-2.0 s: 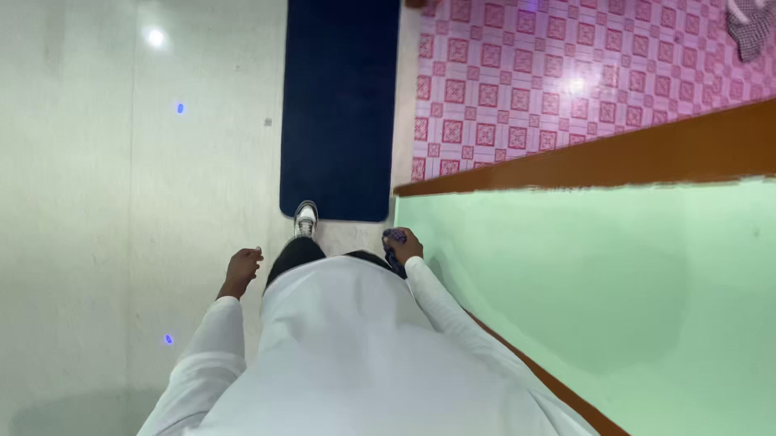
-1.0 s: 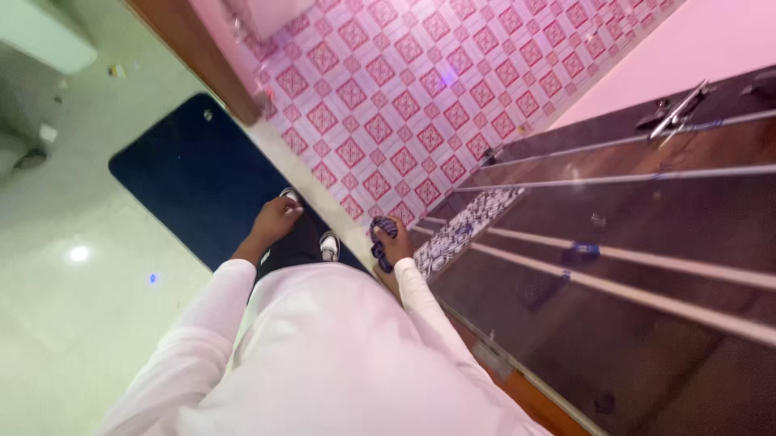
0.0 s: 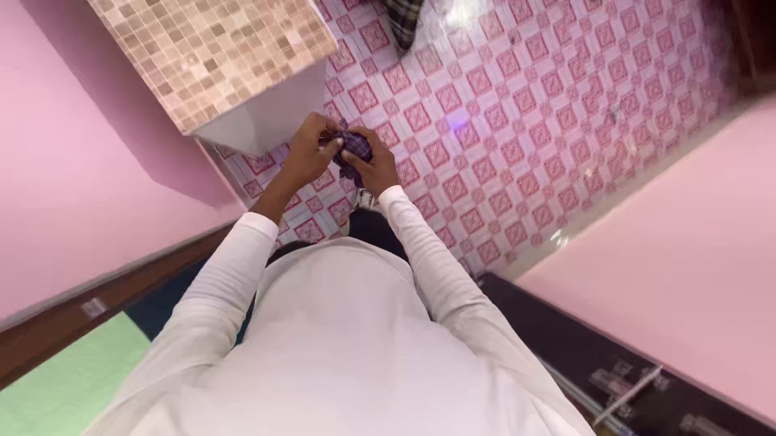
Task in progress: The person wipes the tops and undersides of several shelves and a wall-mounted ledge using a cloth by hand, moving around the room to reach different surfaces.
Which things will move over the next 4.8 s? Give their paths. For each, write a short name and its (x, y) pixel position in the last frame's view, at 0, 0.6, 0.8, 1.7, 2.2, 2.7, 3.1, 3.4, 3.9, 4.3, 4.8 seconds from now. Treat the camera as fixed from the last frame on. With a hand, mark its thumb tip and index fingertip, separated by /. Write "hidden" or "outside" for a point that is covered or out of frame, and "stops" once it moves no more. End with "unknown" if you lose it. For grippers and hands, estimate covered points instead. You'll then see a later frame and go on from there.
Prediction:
purple checked cloth: (354, 150) outside outside outside outside (170, 83) outside outside outside outside outside
left hand: (338, 141)/(333, 129) (288, 33)/(276, 22) (290, 33)/(263, 21) (308, 9)/(274, 39) (314, 33)/(279, 41) (311, 36)/(282, 46) (295, 34)/(272, 49) (307, 27)/(276, 56) outside outside outside
right hand: (343, 160)/(352, 136) (302, 11)/outside (294, 25)/(268, 13) outside outside/(275, 5) (201, 85)/(171, 97) outside outside outside outside outside

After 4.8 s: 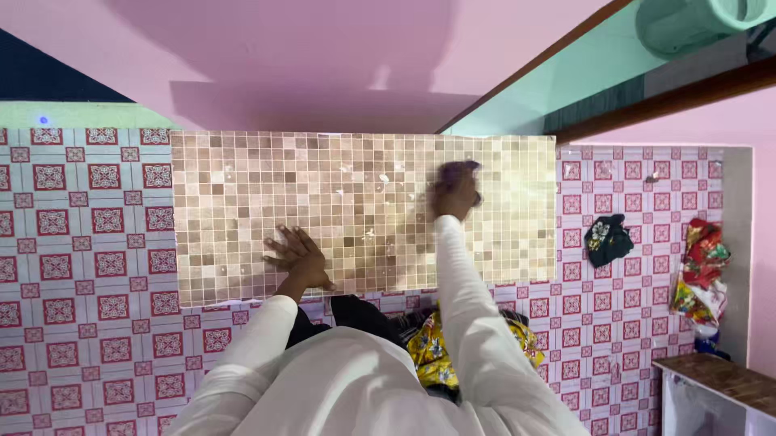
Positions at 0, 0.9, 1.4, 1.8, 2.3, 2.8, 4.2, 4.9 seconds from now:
purple checked cloth: (457, 178) (504, 155) (430, 228) (386, 146) (544, 225) (370, 238) (266, 247) (262, 248)
left hand: (336, 285)/(295, 228) (338, 285)/(297, 230) (337, 288)/(304, 233) (337, 286)/(298, 228) (338, 285)/(298, 229) (336, 286)/(302, 228) (253, 304)/(228, 250) (251, 304)/(223, 243)
right hand: (447, 183)/(462, 166) (489, 154)/(504, 145) (413, 236)/(432, 221) (384, 158)/(375, 140) (528, 220)/(555, 216) (367, 264)/(366, 242) (263, 266)/(262, 245) (259, 272)/(253, 250)

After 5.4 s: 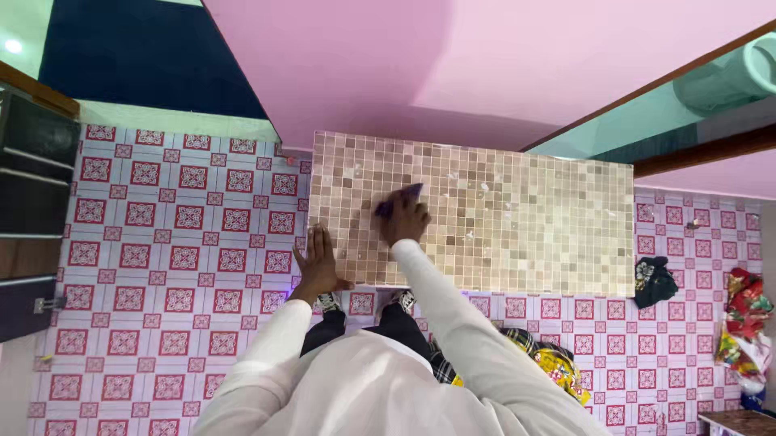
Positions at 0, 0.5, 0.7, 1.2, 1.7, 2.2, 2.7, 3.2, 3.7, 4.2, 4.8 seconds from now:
purple checked cloth: (399, 201) (350, 213) (367, 152) (331, 176) (468, 171) (398, 225) (517, 226) (615, 295) (560, 340) (638, 390) outside
left hand: (354, 289)/(322, 230) (347, 286)/(323, 228) (347, 289)/(324, 229) (350, 289)/(325, 229) (347, 289)/(323, 228) (361, 283)/(330, 228) (393, 272)/(351, 224) (390, 264)/(352, 219) (520, 264)/(496, 221) (620, 284)/(630, 257) (713, 338)/(697, 320)
right hand: (384, 217)/(396, 194) (350, 233)/(347, 210) (359, 171)/(361, 150) (328, 198)/(325, 184) (455, 173)/(468, 165) (398, 244)/(397, 229) (501, 229)/(518, 221) (596, 298)/(618, 288) (565, 332)/(572, 331) (658, 395)/(648, 395) outside

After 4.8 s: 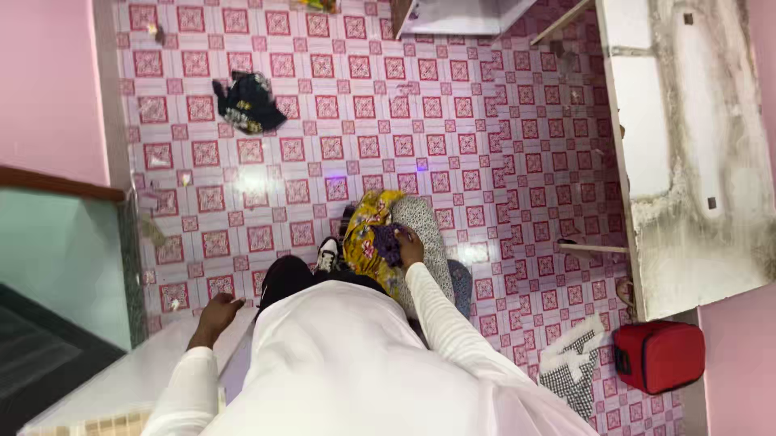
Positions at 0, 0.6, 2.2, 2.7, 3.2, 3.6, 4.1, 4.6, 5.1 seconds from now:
purple checked cloth: (388, 242) (406, 104) hidden hidden hidden outside outside outside outside
left hand: (253, 292)/(238, 288) (305, 99)/(292, 96) outside outside outside outside outside outside outside
right hand: (394, 228)/(398, 222) (415, 89)/(422, 87) unknown

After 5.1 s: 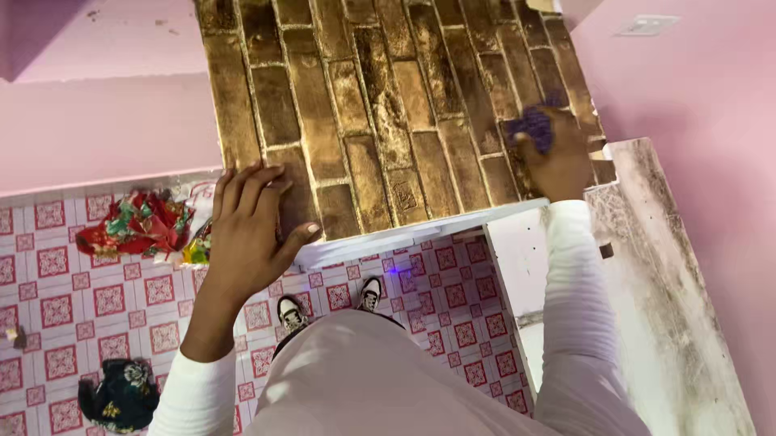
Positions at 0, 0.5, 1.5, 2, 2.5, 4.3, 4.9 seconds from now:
purple checked cloth: (535, 125) (302, 180) (395, 172) (251, 115) (218, 115) hidden hidden
left hand: (313, 225)/(285, 180) (302, 218)/(274, 171) (305, 214)/(275, 170) (299, 228)/(251, 171) (304, 222)/(245, 170) (323, 223)/(282, 194) (312, 211)/(278, 190)
right hand: (512, 138)/(532, 106) (296, 234)/(287, 195) (378, 209)/(394, 169) (264, 152)/(239, 107) (238, 144)/(221, 114) unknown

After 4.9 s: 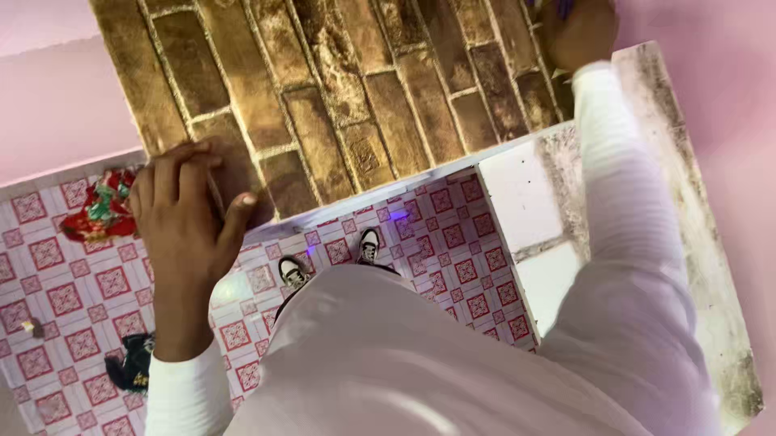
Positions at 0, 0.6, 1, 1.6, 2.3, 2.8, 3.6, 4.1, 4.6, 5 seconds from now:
purple checked cloth: hidden (248, 151) (490, 86) (209, 163) (360, 125) (445, 103) (341, 82) (344, 137) (622, 77) (516, 153)
left hand: (254, 189)/(214, 167) (239, 198)/(211, 158) (237, 201)/(214, 163) (220, 213)/(180, 154) (244, 199)/(183, 157) (245, 201)/(190, 158) (264, 206)/(212, 164) (292, 172)/(253, 123) (310, 161)/(277, 116) (317, 156)/(280, 118)

